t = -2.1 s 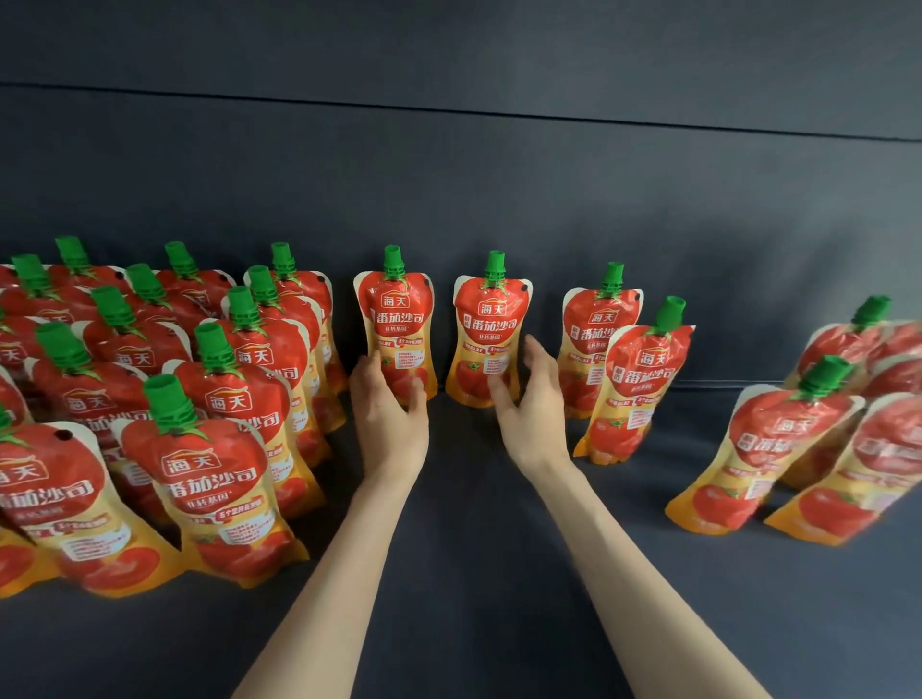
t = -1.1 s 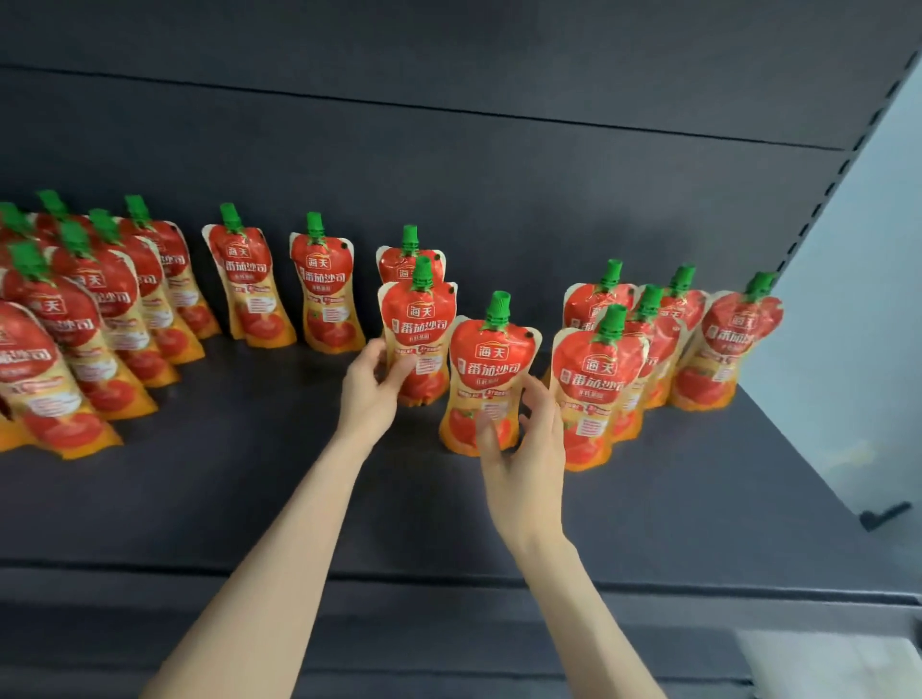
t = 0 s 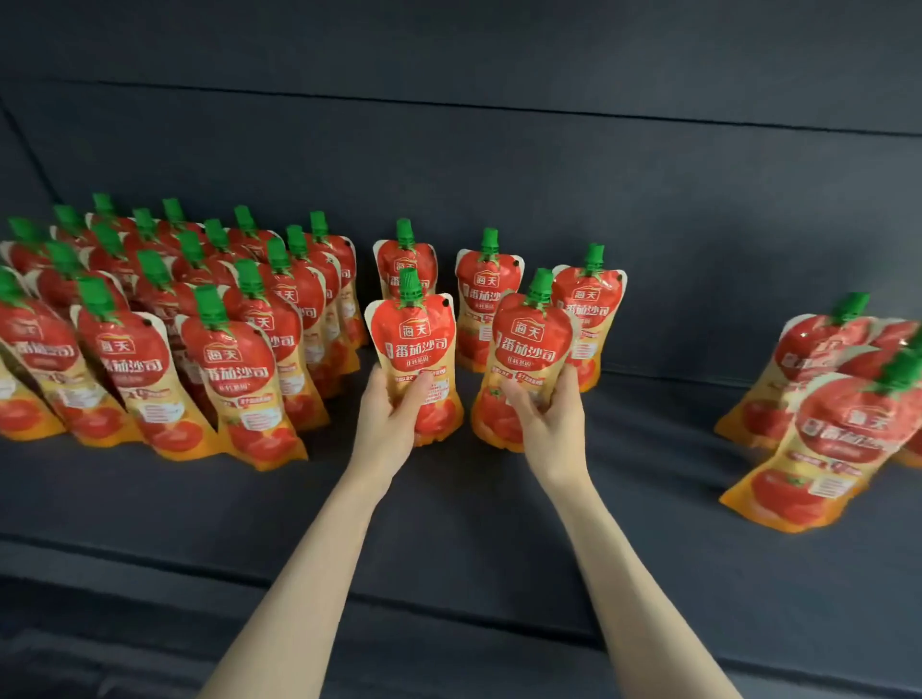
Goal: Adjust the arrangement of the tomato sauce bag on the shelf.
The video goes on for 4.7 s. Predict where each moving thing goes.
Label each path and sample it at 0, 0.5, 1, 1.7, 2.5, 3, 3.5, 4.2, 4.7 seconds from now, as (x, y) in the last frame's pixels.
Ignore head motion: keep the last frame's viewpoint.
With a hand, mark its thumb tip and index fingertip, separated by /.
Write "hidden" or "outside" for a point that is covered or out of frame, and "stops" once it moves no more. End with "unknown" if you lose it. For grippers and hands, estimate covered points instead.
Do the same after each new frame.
red tomato sauce pouch: (415, 363) (410, 328) (404, 318) (400, 317) (400, 318) (399, 315) (393, 295) stops
red tomato sauce pouch: (523, 368) (480, 334) (481, 328) (477, 325) (478, 326) (479, 325) (475, 302) stops
red tomato sauce pouch: (831, 448) (831, 448) (831, 448) (831, 448) (831, 448) (831, 448) (831, 448) (831, 448) (773, 434)
red tomato sauce pouch: (857, 370) (857, 370) (857, 370) (857, 370) (857, 370) (857, 370) (857, 370) (857, 370) (827, 416)
left hand: (430, 370)/(413, 347) (418, 341)/(403, 317) (408, 352)/(379, 323) (400, 350)/(375, 325) (398, 351)/(373, 325) (396, 353)/(370, 325) (440, 373)/(437, 352) (843, 479)/(787, 431) (792, 461)/(780, 445)
right hand: (506, 379)/(528, 359) (465, 347)/(487, 330) (466, 360)/(498, 337) (463, 366)/(493, 336) (466, 371)/(497, 337) (468, 373)/(501, 344) (537, 380)/(538, 370) (915, 472)/(920, 470) (858, 442)/(877, 420)

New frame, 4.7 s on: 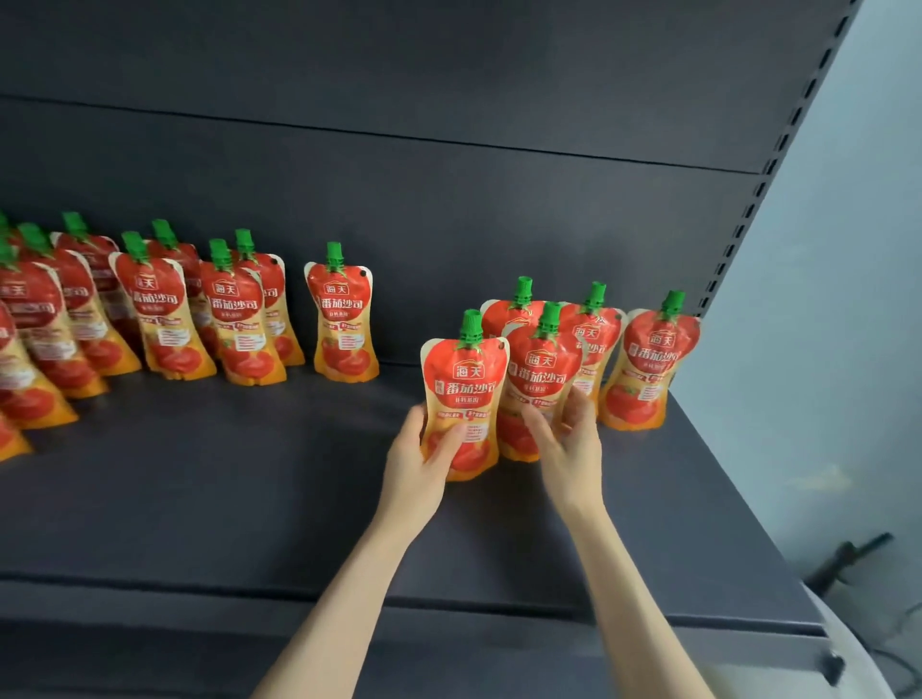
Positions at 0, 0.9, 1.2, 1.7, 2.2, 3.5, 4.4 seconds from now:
red tomato sauce pouch: (464, 402) (195, 382) (119, 353) (146, 341) (144, 337) stops
red tomato sauce pouch: (537, 388) (314, 376) (242, 362) (234, 343) (245, 341) (229, 338) (225, 340)
left hand: (464, 422)/(459, 410) (195, 392)/(195, 379) (118, 369)/(121, 350) (143, 364)/(138, 339) (143, 367)/(123, 336) (140, 364)/(110, 333) (131, 353)/(129, 337)
right hand: (526, 404)/(545, 385) (294, 369)/(304, 362) (211, 356)/(227, 344) (200, 359)/(217, 339) (209, 374)/(241, 347) (203, 371)/(236, 353) (214, 376)/(233, 357)

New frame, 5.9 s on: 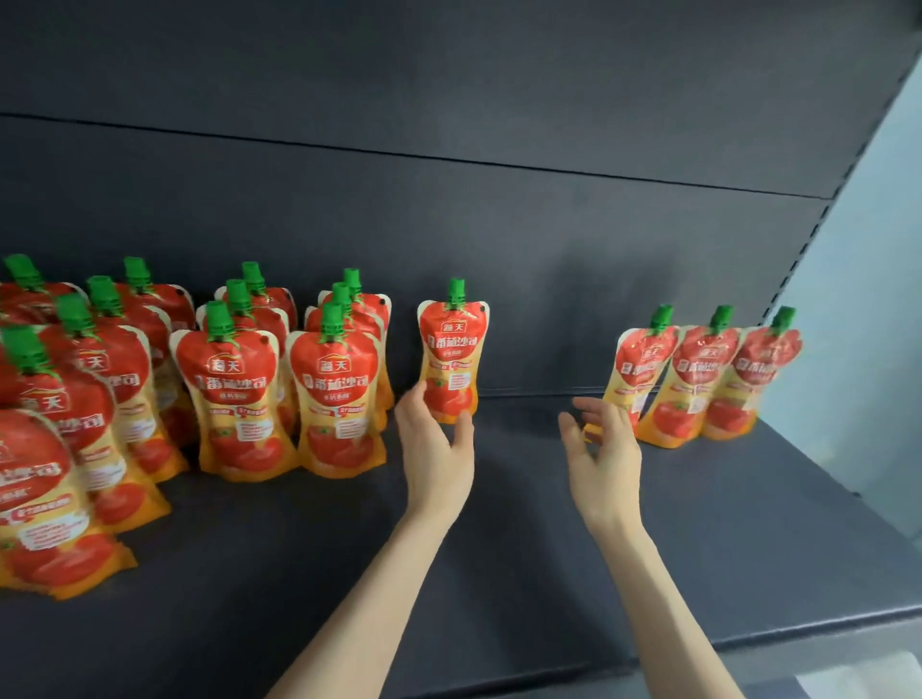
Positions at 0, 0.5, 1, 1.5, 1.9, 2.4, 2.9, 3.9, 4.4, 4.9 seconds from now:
red tomato sauce pouch: (452, 356) (450, 355) (475, 371) (497, 386) (490, 414) (259, 467) (205, 466) (203, 450) stops
red tomato sauce pouch: (635, 378) (640, 378) (626, 379) (610, 381) (586, 402) (386, 443) (333, 453) (338, 436) stops
left hand: (466, 407)/(430, 376) (474, 374)/(409, 363) (493, 387)/(461, 380) (508, 403)/(484, 396) (493, 426)/(481, 411) (273, 485)/(264, 458) (232, 499)/(206, 458) (226, 488)/(183, 448) (219, 489)/(177, 452) (217, 490)/(175, 452)
right hand: (565, 413)/(570, 400) (623, 402)/(651, 379) (610, 401)/(641, 386) (595, 407)/(629, 392) (570, 423)/(590, 406) (371, 461)/(389, 446) (300, 491)/(331, 456) (313, 487)/(364, 444) (319, 485)/(363, 445) (324, 484)/(365, 444)

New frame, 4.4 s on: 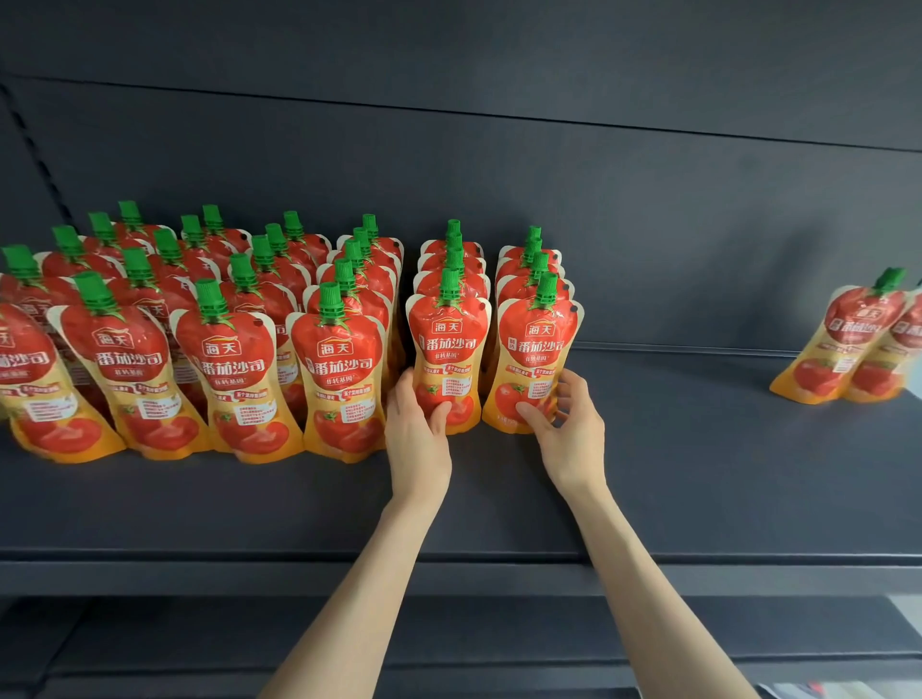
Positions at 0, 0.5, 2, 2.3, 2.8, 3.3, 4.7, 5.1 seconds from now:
red tomato sauce pouch: (447, 359) (445, 359) hidden hidden hidden (448, 315) stops
red tomato sauce pouch: (532, 362) (532, 362) (538, 327) stops
red tomato sauce pouch: (843, 342) (843, 342) (843, 342) (843, 342) (842, 343) (865, 398) (449, 393) (446, 394)
red tomato sauce pouch: (893, 349) (893, 349) (893, 349) (893, 349) (888, 342) (893, 375) (537, 388) (538, 393)
left hand: (448, 395)/(412, 366) (445, 396)/(410, 365) (890, 440)/(894, 431) (868, 373)/(835, 348) (857, 353)/(826, 347) (873, 399)/(841, 403) (460, 414)/(437, 383) (456, 435)/(423, 399)
right hand: (517, 400)/(547, 373) (521, 400)/(549, 372) outside outside (888, 345)/(886, 340) (906, 376)/(898, 381) (523, 408)/(544, 386) (521, 431)/(546, 403)

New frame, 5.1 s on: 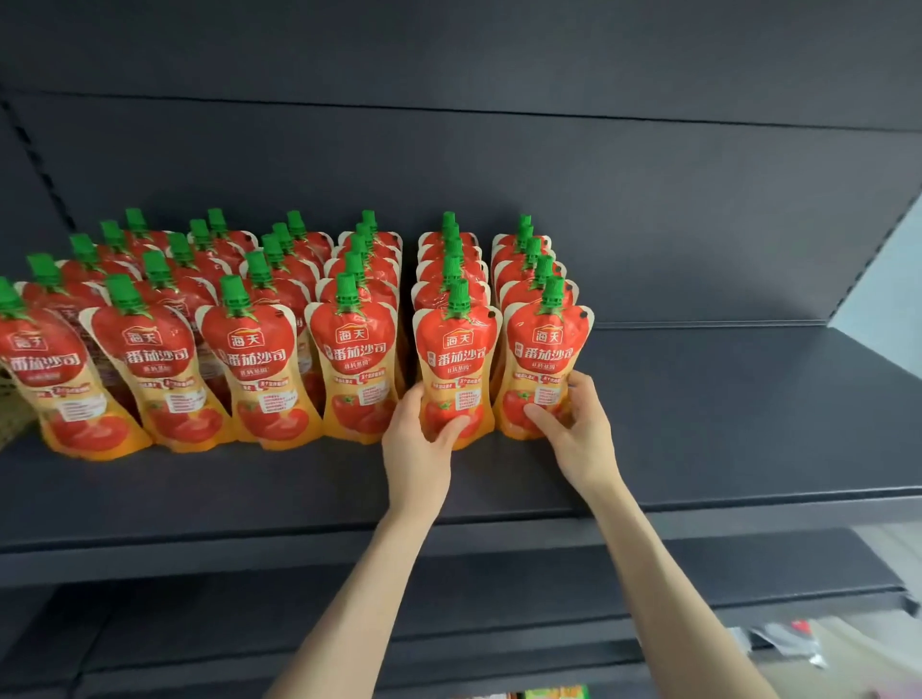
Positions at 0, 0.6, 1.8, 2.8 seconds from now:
left hand: (468, 409)/(435, 379) (465, 411)/(429, 387) (460, 411)/(420, 387) (462, 409)/(418, 387)

